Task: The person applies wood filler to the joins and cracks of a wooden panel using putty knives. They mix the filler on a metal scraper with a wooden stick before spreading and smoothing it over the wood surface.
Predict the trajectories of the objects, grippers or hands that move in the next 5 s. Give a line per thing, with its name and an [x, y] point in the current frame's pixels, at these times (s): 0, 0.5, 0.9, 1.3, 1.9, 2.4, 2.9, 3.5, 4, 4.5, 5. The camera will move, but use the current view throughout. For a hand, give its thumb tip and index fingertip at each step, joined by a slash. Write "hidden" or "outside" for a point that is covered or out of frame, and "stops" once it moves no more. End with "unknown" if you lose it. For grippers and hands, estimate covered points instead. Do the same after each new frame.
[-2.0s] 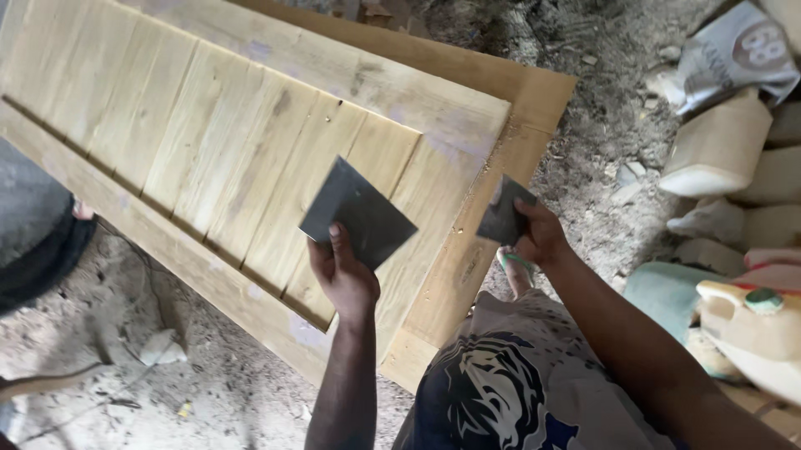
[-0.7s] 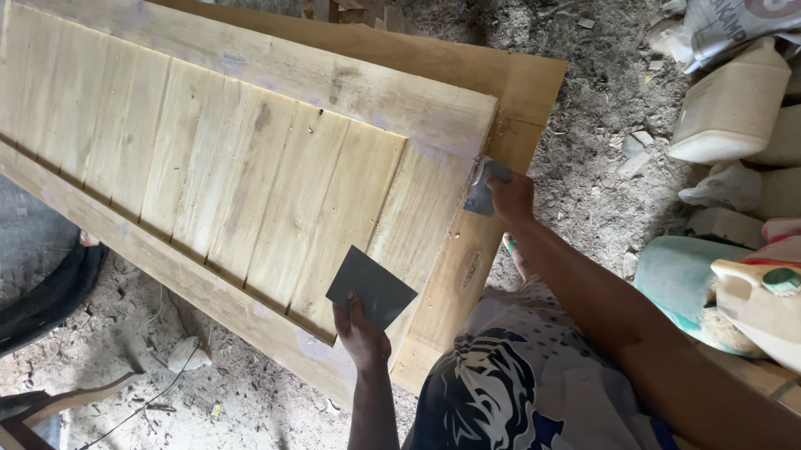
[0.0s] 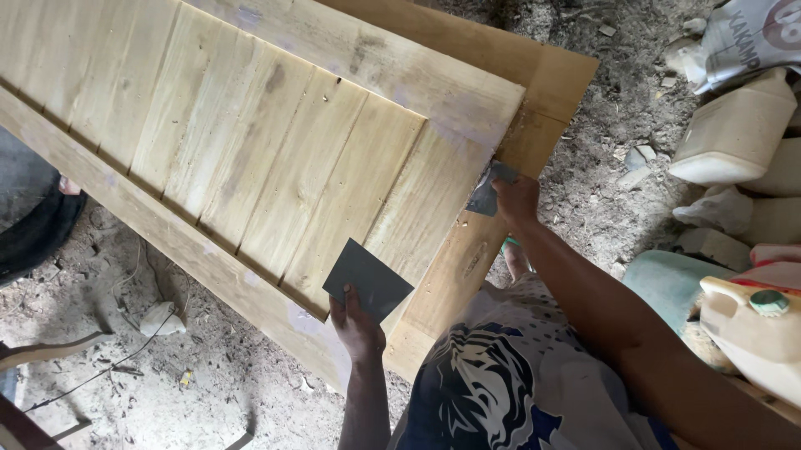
large square metal scraper: [368, 281] [364, 285] [366, 289] [369, 289] [366, 268] [335, 291] [316, 290] [369, 289] [366, 278] [284, 268] [387, 299]
small metal putty scraper: [492, 189] [500, 194] [469, 203] [489, 220] [437, 254] [431, 250] [411, 284] [425, 242] [423, 252] [385, 291] [340, 266]
left hand: [346, 286]/[346, 272] [342, 292]/[339, 278] [342, 296]/[342, 283] [347, 293]/[347, 279] [347, 285]/[347, 270] [317, 311]/[314, 291] [305, 312]/[304, 293] [339, 293]/[336, 267] [336, 284]/[337, 264] [275, 292]/[267, 264] [372, 293]/[387, 263]
right hand: [492, 180]/[496, 187] [502, 185]/[505, 193] [467, 186]/[471, 196] [489, 208]/[489, 213] [446, 267]/[434, 249] [446, 263]/[429, 243] [420, 296]/[402, 285] [401, 201]/[377, 192] [406, 188]/[379, 172] [406, 291]/[381, 286] [354, 268]/[338, 271]

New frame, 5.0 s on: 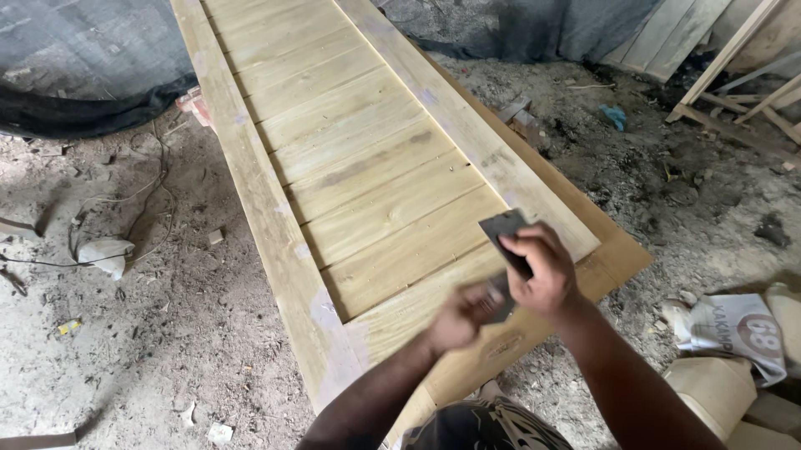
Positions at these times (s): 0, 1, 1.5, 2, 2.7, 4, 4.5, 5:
large square metal scraper: [496, 297] [424, 284] [449, 294] [496, 300] [469, 272] [432, 270] [394, 315] [395, 320]
small metal putty scraper: [509, 241] [515, 283] [456, 321] [503, 247] [563, 238] [520, 339] [493, 312] [504, 307]
left hand: [492, 284]/[509, 272] [427, 272]/[442, 263] [451, 278]/[463, 294] [476, 290]/[478, 272] [453, 269]/[447, 249] [424, 261]/[409, 247] [387, 304]/[379, 292] [386, 310]/[380, 298]
right hand: [513, 250]/[512, 241] [508, 311]/[520, 310] [467, 353]/[467, 338] [508, 216]/[494, 197] [575, 246]/[575, 232] [530, 330]/[526, 325] [497, 301]/[498, 306] [505, 300]/[503, 304]

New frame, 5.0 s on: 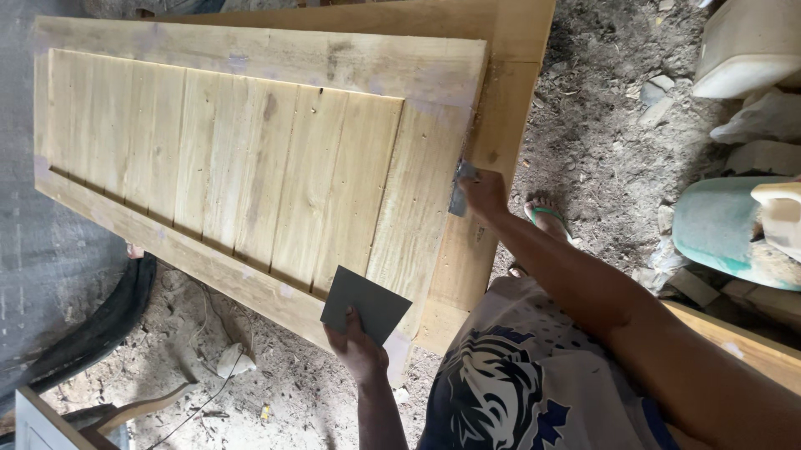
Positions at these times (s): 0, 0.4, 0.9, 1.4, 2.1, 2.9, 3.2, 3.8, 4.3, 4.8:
large square metal scraper: [365, 307] [362, 315] [360, 338] [367, 372] [366, 367] outside outside outside outside outside
small metal putty scraper: [463, 189] [469, 209] [467, 193] [465, 190] [401, 365] [411, 388] [363, 435] [440, 397] [438, 358] [419, 380]
left hand: [348, 311]/[340, 303] [345, 312]/[337, 302] [344, 347]/[337, 335] [350, 380]/[344, 369] [361, 382]/[357, 374] outside outside outside outside outside
right hand: [458, 183]/[462, 186] [467, 198]/[466, 197] [470, 192]/[471, 195] [456, 179]/[458, 176] [408, 364]/[379, 367] [375, 398]/[356, 375] [365, 428]/[359, 435] [427, 390]/[420, 377] [435, 355]/[433, 338] [414, 378]/[414, 366]

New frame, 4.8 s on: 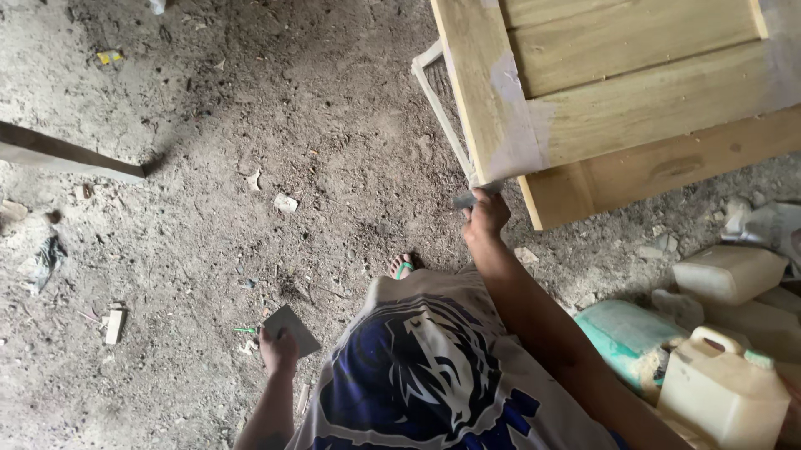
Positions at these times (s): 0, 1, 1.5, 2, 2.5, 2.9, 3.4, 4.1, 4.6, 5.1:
large square metal scraper: [292, 333] [283, 189] [189, 87] outside outside outside outside outside outside outside
small metal putty scraper: [474, 198] [339, 184] [192, 1] outside outside outside outside outside outside hidden
left hand: [280, 327]/[279, 324] [264, 203]/[253, 192] [152, 91]/[151, 84] outside outside outside outside outside outside outside
right hand: [477, 191]/[483, 186] [345, 201]/[337, 178] outside outside outside outside outside outside outside outside

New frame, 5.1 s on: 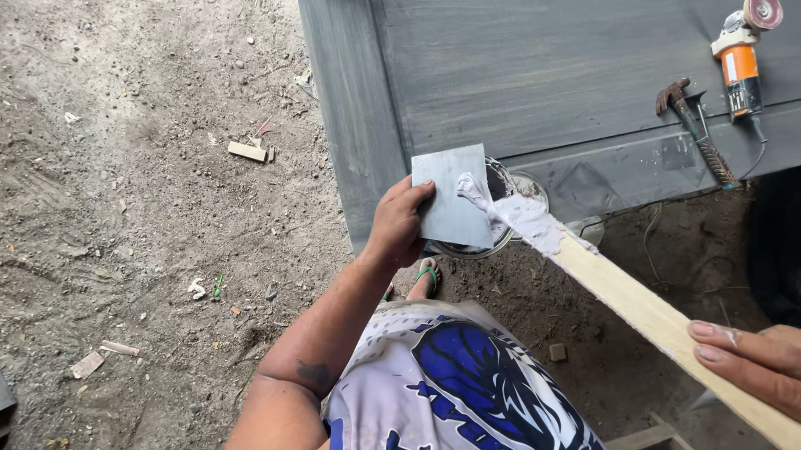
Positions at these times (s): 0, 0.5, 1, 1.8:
large square metal scraper: [452, 196] [458, 193] [443, 187] [417, 201]
flat wooden mixing stick: [626, 300] [587, 244] [604, 186] [522, 223]
left hand: [429, 183]/[442, 180] [438, 196]/[439, 184] [419, 202]/[422, 183] [384, 199]/[399, 190]
right hand: [719, 384]/[705, 343] [630, 314]/[622, 272] [617, 239]/[627, 229] [600, 256]/[579, 246]

